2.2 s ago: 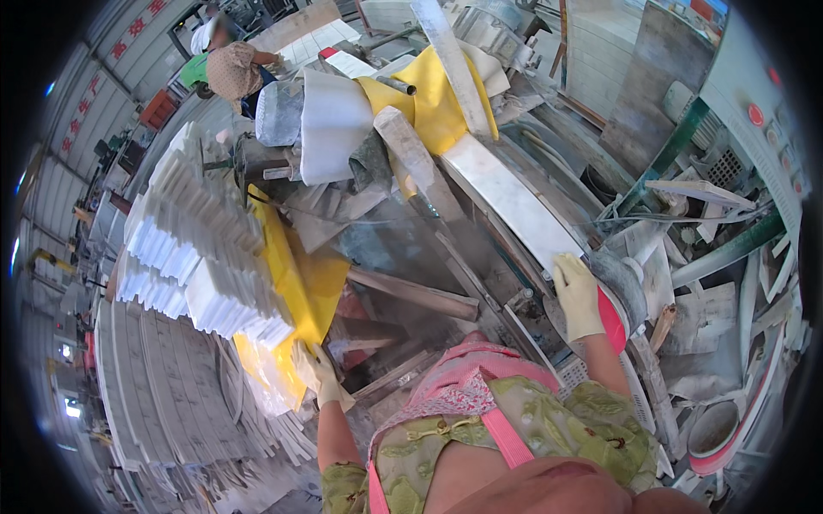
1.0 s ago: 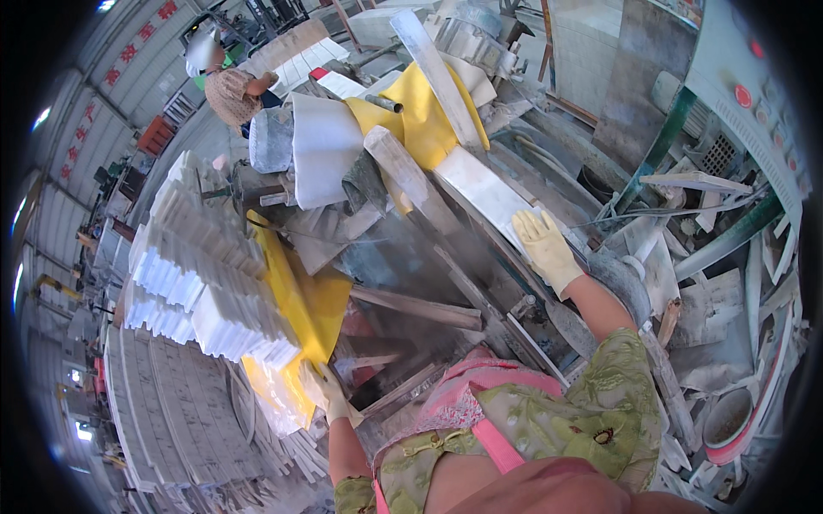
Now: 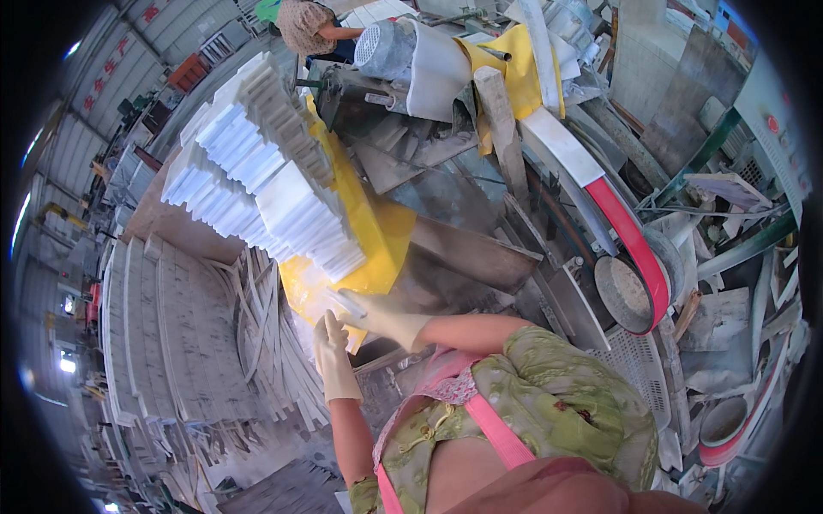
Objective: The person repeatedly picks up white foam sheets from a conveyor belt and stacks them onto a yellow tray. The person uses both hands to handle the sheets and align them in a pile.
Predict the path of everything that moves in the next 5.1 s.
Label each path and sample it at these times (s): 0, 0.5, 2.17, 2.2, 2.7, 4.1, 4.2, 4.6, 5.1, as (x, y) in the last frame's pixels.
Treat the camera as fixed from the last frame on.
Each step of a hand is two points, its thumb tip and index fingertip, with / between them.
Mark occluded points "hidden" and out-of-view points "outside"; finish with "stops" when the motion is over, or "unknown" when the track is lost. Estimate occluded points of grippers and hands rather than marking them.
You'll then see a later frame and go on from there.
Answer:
white square tile: (342, 306) (328, 317) hidden hidden hidden hidden hidden hidden hidden
white square tile: (583, 168) (583, 168) (342, 299) (342, 299) (339, 302) hidden hidden hidden hidden
left hand: (334, 315)/(332, 317) (336, 306)/(331, 306) (340, 303)/(337, 306) (338, 302)/(336, 306) (348, 302)/(328, 306) (340, 304)/(321, 307) stops
right hand: (345, 320)/(346, 292) (415, 311)/(399, 290) (344, 303)/(340, 283) (341, 307)/(339, 286) (424, 270)/(416, 257) (586, 212)/(595, 196) (586, 211)/(595, 198) (588, 209)/(596, 202) (594, 207)/(599, 207)

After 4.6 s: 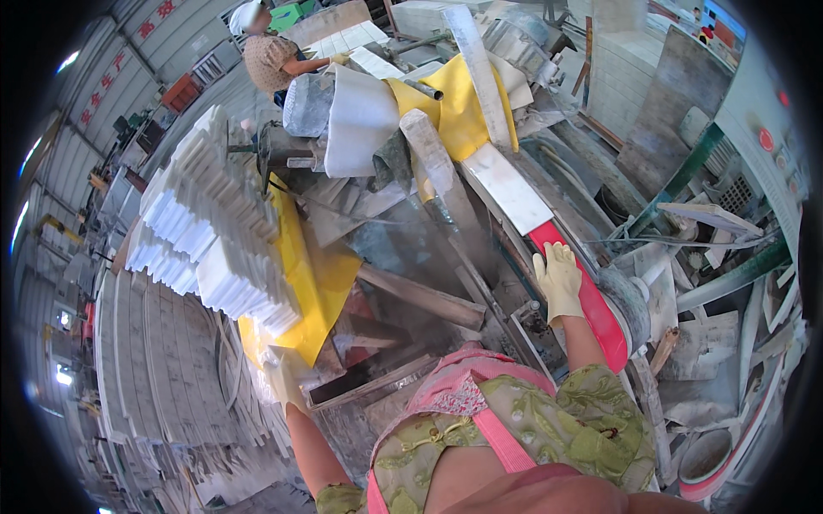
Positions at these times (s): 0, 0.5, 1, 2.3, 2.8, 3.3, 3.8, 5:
white square tile: (530, 213) (530, 213) (530, 213) (541, 233) (528, 210) (507, 187) (487, 204) (279, 351)
right hand: (536, 256)/(548, 246) (541, 254)/(552, 252) (547, 255)/(554, 255) (545, 258)/(543, 227) (536, 228)/(538, 206) (519, 211)/(508, 187) (492, 188)/(497, 189) (362, 315)/(356, 303)

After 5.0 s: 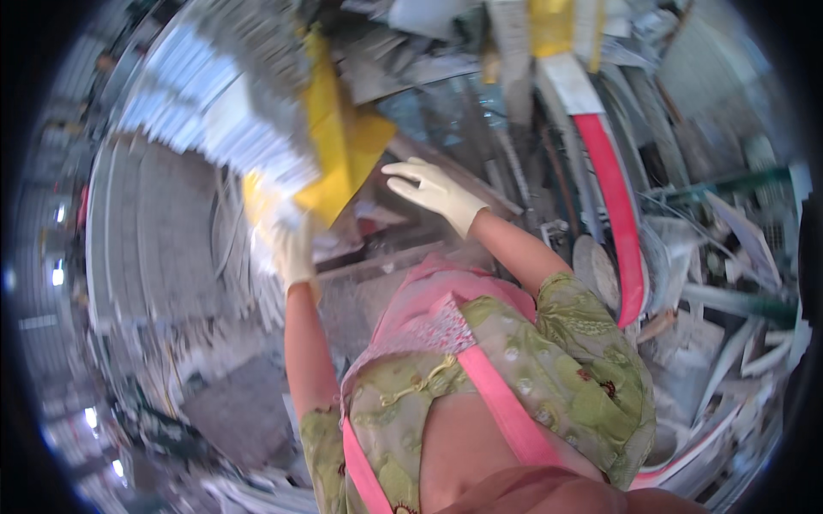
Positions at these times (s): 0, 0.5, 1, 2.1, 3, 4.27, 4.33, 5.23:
white square tile: (581, 99) (573, 85) (587, 129) (364, 180) hidden hidden hidden hidden
small stack of white tiles: hidden hidden hidden hidden (298, 219) (264, 251) (248, 249) (222, 94)
left hand: (308, 213)/(283, 219) (299, 221)/(278, 230) (300, 221)/(282, 231) (309, 216)/(295, 231) (324, 216)/(308, 223) (250, 262)/(266, 245) (229, 257)/(247, 236) (208, 104)/(204, 108)
right hand: (394, 185)/(389, 171) (552, 93)/(565, 77) (571, 142)/(579, 118) (393, 159)/(389, 159) (321, 229)/(329, 236) (361, 182)/(361, 198) (358, 173)/(356, 187) (225, 74)/(250, 48)

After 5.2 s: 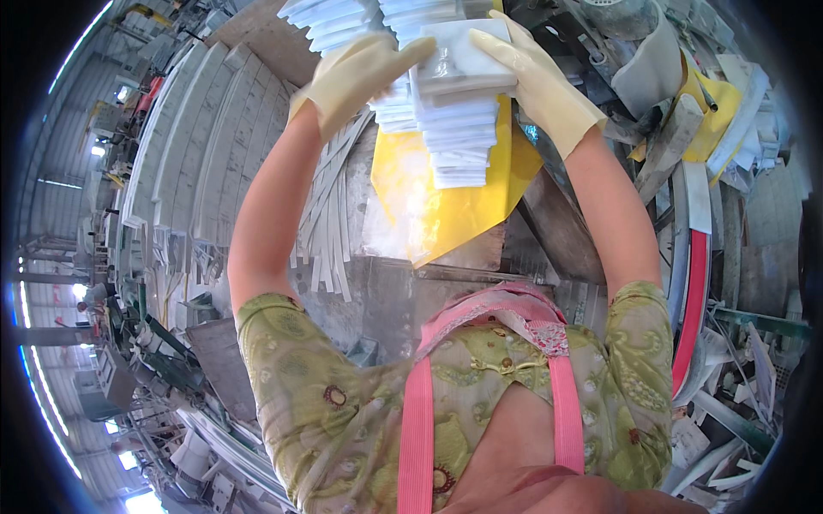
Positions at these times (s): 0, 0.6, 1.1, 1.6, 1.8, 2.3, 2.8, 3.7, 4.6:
left hand: (428, 53)/(402, 51) (430, 35)/(446, 49) (434, 37)/(449, 52) (372, 109)/(390, 103) (448, 230)/(464, 214) (524, 253)/(539, 249) (512, 243)/(511, 213) (494, 223)/(483, 193) (489, 220)/(480, 192)
right hand: (476, 37)/(485, 22) (472, 40)/(454, 45) (473, 38)/(462, 41) (582, 79)/(565, 63) (596, 204)/(575, 185) (515, 242)/(503, 249) (658, 277)/(662, 273) (674, 276)/(692, 268) (671, 278)/(661, 290)

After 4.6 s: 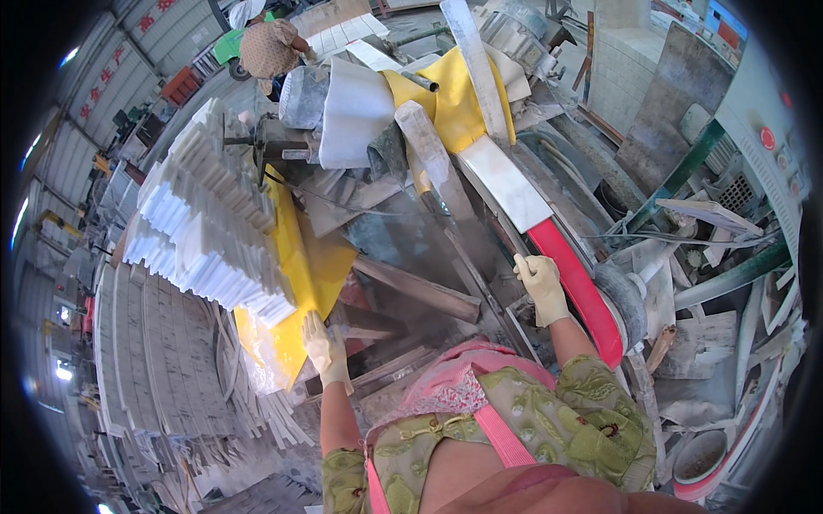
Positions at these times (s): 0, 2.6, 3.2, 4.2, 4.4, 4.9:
right hand: (517, 256)/(521, 273) (513, 256)/(525, 276) (513, 256)/(525, 276) (512, 257)/(524, 276) (522, 257)/(524, 274) (553, 250)/(563, 234)

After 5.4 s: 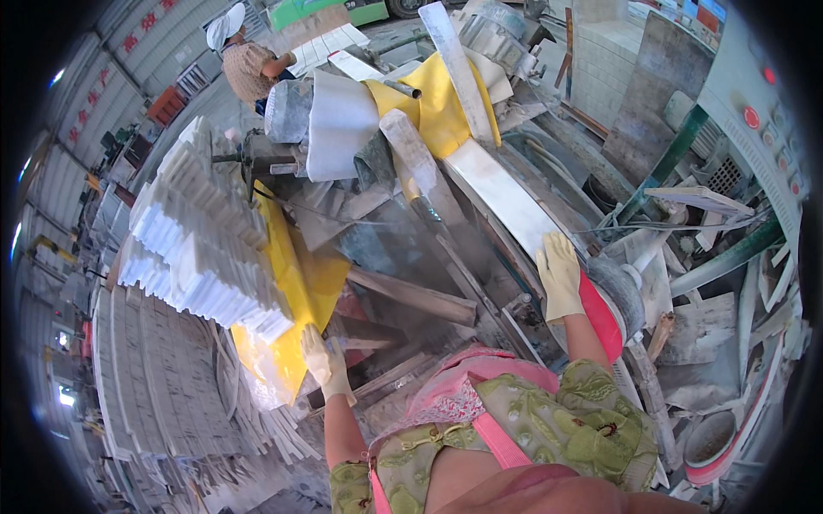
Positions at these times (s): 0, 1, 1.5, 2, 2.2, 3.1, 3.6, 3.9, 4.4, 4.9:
white square tile: (547, 245) (547, 245) (547, 245) (547, 245) (547, 245) (555, 248) (526, 230) (516, 236) (302, 366) (265, 384)
right hand: (540, 253)/(548, 236) (545, 262)/(554, 243) (548, 266)/(557, 246) (555, 274)/(558, 250) (578, 292)/(565, 256) (557, 264)/(553, 239) (541, 252)/(529, 224) (540, 251)/(527, 226) (412, 286)/(411, 283) (289, 381)/(285, 359)

